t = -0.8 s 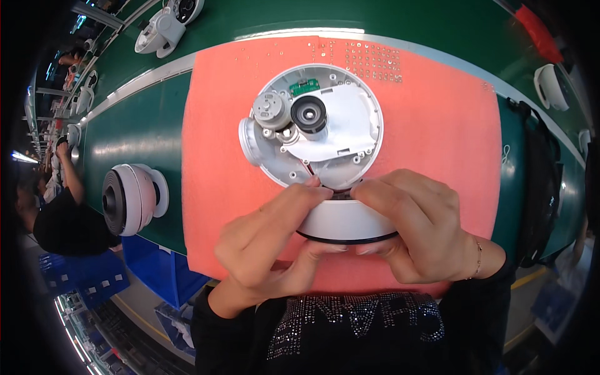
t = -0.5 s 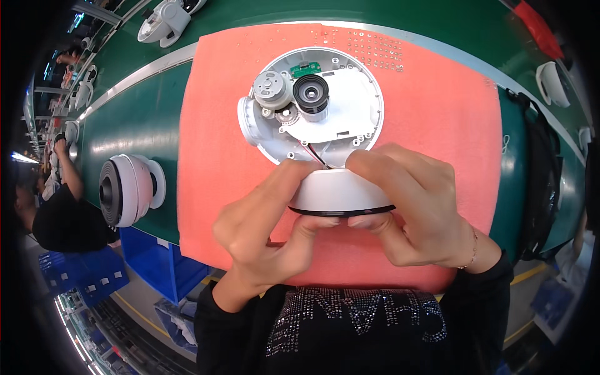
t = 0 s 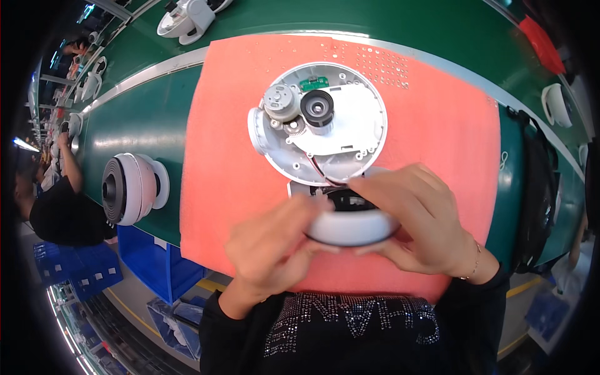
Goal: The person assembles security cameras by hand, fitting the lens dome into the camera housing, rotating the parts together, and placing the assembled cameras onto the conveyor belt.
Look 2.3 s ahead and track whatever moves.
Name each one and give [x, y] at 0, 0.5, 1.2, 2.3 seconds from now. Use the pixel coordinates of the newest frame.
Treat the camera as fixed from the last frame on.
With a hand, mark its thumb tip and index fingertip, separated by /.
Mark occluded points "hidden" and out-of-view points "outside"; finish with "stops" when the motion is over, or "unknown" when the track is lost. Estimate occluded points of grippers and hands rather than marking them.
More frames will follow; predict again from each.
white lens dome cover with black center: [347, 213] [345, 250] [349, 253] [355, 229]
left hand: [331, 234]/[316, 199] [331, 299]/[334, 305] [343, 296]/[353, 306] [365, 278]/[309, 211]
right hand: [363, 233]/[358, 186] [387, 269]/[387, 280] [386, 284]/[391, 293] [380, 260]/[395, 206]

